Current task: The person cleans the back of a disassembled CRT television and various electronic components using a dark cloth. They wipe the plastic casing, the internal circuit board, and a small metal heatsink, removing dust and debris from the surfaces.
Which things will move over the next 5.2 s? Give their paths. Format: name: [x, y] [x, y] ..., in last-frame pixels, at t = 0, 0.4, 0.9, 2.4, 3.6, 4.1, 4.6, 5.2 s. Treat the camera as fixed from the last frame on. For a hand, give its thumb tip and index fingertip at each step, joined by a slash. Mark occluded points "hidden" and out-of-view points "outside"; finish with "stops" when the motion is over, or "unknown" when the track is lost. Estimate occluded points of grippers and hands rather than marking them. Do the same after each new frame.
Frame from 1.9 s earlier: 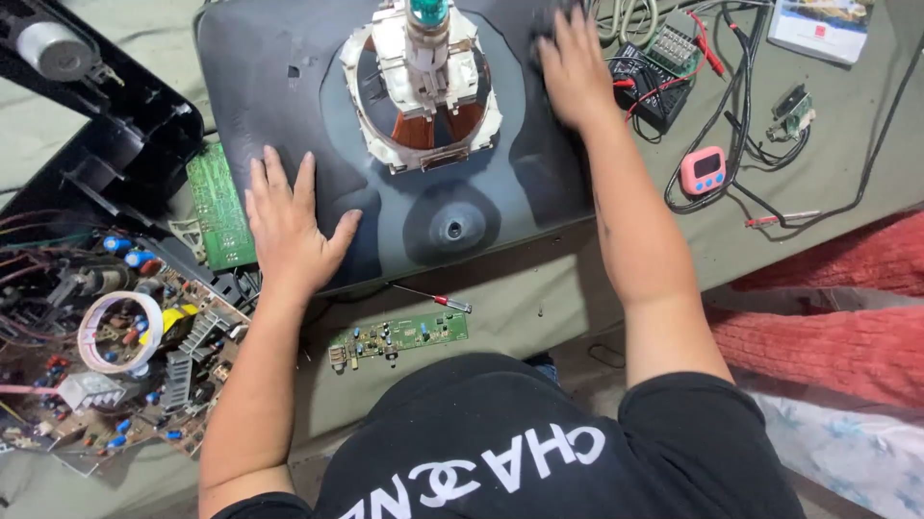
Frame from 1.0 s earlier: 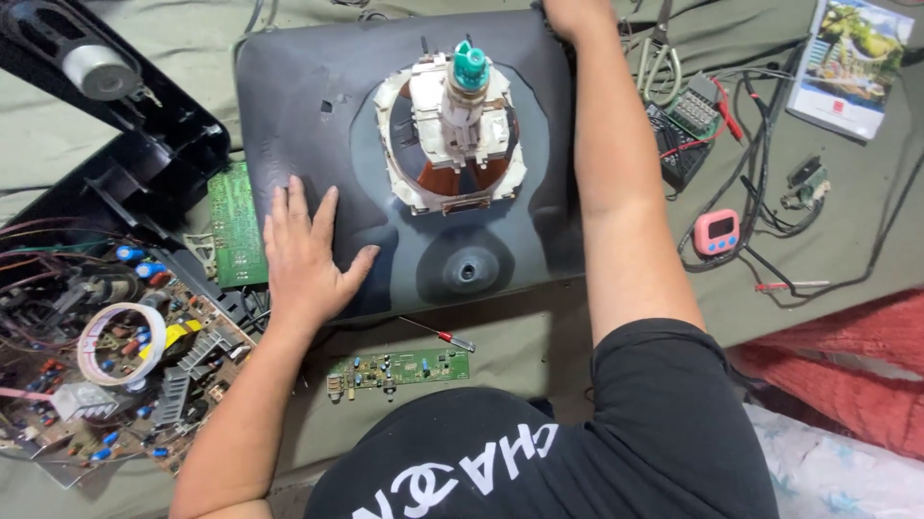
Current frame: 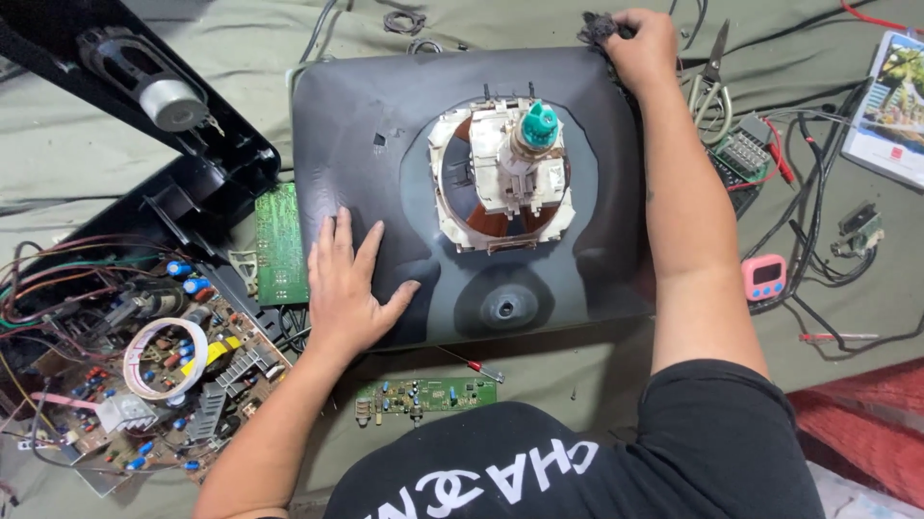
dark cleaning cloth: [599, 32] [601, 32] [588, 34] [589, 67] [601, 239] [642, 191] [618, 264] [653, 183]
left hand: [414, 283]/[381, 224] [413, 284]/[379, 226] [413, 286]/[379, 227] [417, 287]/[382, 226] [411, 289]/[377, 231] [411, 293]/[377, 235] [402, 278]/[351, 227] [399, 278]/[353, 227]
right hand: [606, 35]/[604, 28] [596, 30]/[610, 51] [580, 46]/[589, 34] [584, 72]/[598, 67] [563, 278]/[601, 226] [635, 193]/[659, 158] [584, 294]/[622, 243] [648, 179]/[658, 166]

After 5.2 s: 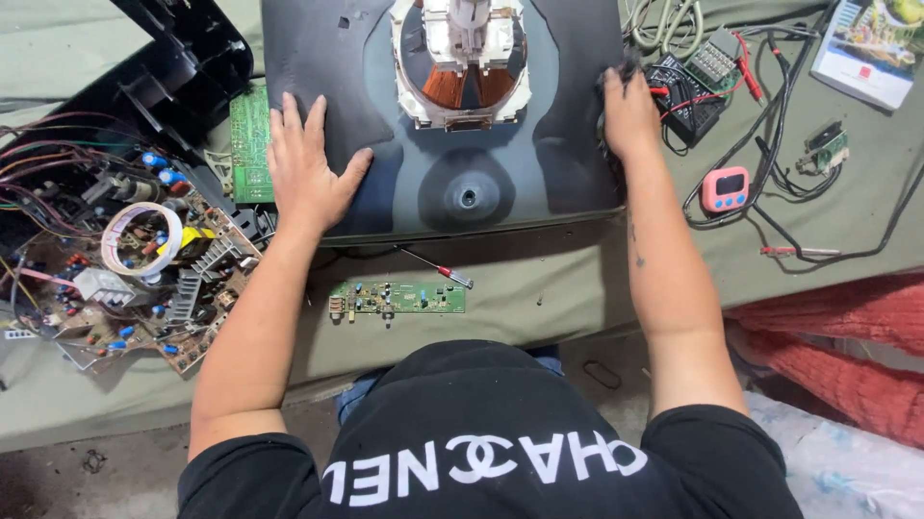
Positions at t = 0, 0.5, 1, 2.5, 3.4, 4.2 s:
dark cleaning cloth: [618, 79] [487, 195] [403, 177] [331, 17] outside outside
left hand: [366, 149]/[321, 99] [360, 148]/[318, 100] [302, 136]/[303, 99] [340, 44]/outside outside outside
right hand: [612, 71]/[624, 66] [455, 218]/[478, 166] [335, 192]/[311, 129] [509, 148]/[535, 115] [509, 142]/[531, 114] [512, 150]/[533, 118]

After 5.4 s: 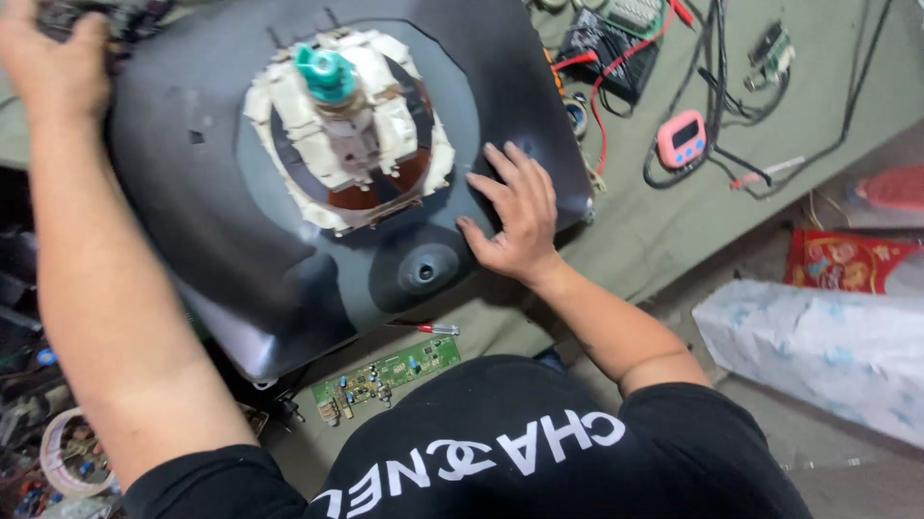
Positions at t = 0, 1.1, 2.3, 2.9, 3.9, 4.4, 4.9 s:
dark cleaning cloth: [98, 23] [189, 156] [177, 47] [235, 303] [305, 263] [244, 226] [203, 169]
left hand: [98, 21]/outside [205, 174]/[152, 123] [144, 32]/[123, 38] [257, 327]/[195, 286] [345, 301]/[298, 235] [295, 260]/[235, 201] [241, 197]/[165, 150]

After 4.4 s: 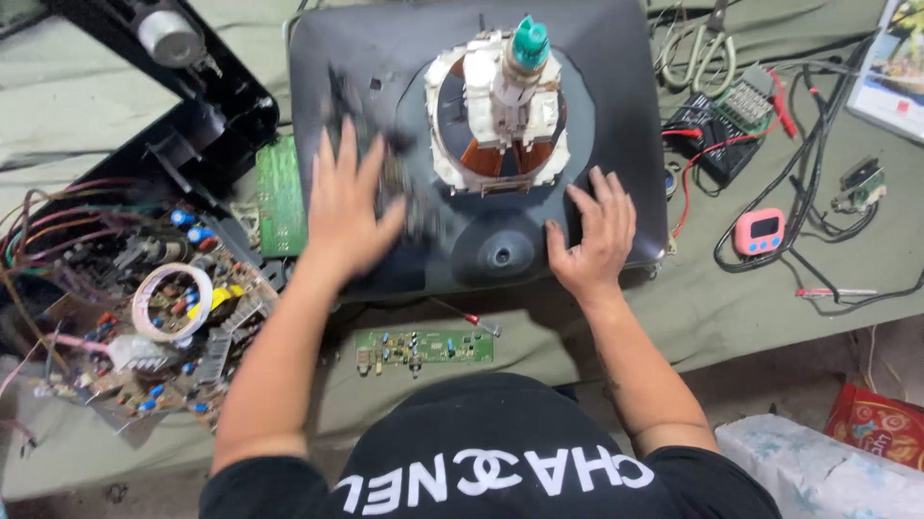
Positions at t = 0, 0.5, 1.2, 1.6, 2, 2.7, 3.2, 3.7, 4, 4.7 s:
dark cleaning cloth: [378, 161] [364, 112] [532, 301] [626, 138] [545, 102] [552, 125] [566, 128] [580, 124] [550, 137] [550, 119]
left hand: [402, 204]/[381, 140] [381, 142]/[344, 89] [520, 328]/[528, 274] [523, 180]/[465, 88] [513, 146]/[466, 70] [518, 143]/[465, 76] [521, 143]/[466, 70] [518, 142]/[465, 72] [510, 140]/[465, 74] [510, 139]/[466, 75]
right hand: [546, 220]/[569, 188] [547, 218]/[569, 189] [508, 320]/[528, 279] [639, 121]/[660, 76] [536, 146]/[554, 148] [538, 140]/[544, 106] [560, 102]/[557, 98] [578, 105]/[589, 92] [529, 102]/[564, 103] [546, 103]/[551, 81]

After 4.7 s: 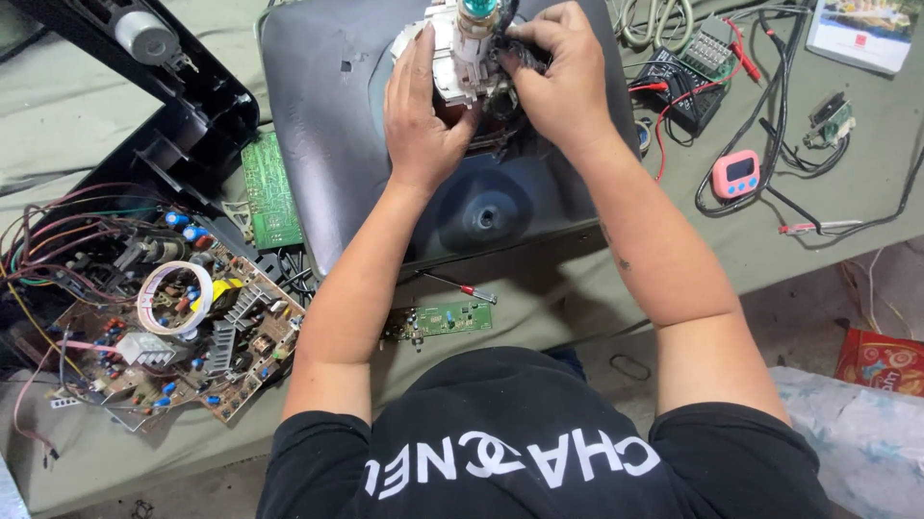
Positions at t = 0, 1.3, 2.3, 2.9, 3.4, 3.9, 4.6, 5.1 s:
dark cleaning cloth: [513, 69] [521, 86] [536, 86] [527, 59] [552, 74] [554, 78] [556, 82] [517, 91]
right hand: [506, 54]/[509, 31] [505, 79]/[508, 59] [526, 54]/[518, 37] [518, 38]/[495, 11] [537, 27]/[512, 1] unknown

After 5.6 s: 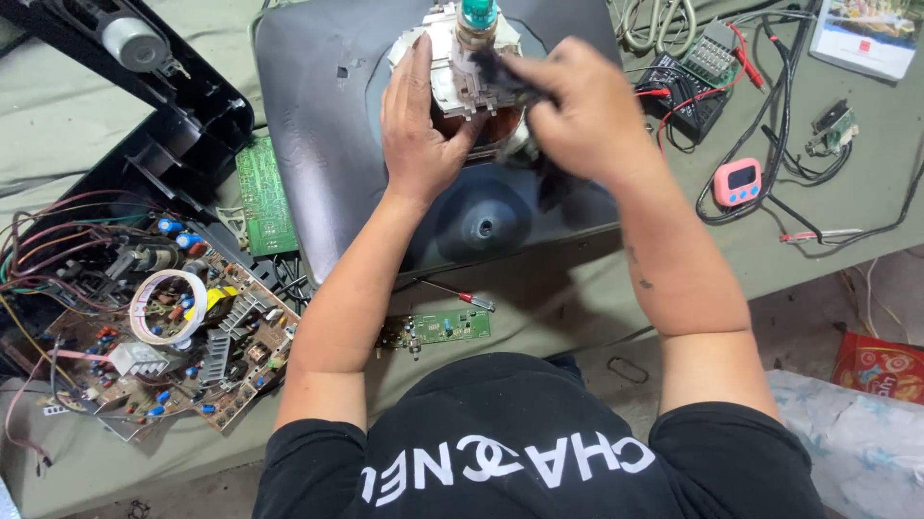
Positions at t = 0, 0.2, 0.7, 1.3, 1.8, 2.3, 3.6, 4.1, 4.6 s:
dark cleaning cloth: [525, 101] [498, 95] [547, 118] [455, 189] [455, 84] [446, 88] [441, 97] [434, 98] [406, 84]
left hand: [488, 108]/[424, 42] [487, 110]/[425, 43] [486, 110]/[425, 43] [472, 221]/[466, 191] [457, 104]/[448, 90] [424, 70]/[444, 40] [446, 83]/outside [435, 72]/[433, 0] [419, 11]/outside
right hand: [545, 100]/[509, 50] [532, 123]/[499, 78] [564, 100]/[531, 67] [513, 256]/[456, 198] [517, 183]/[540, 135] [513, 177]/[532, 140] [513, 174]/[528, 141] stops

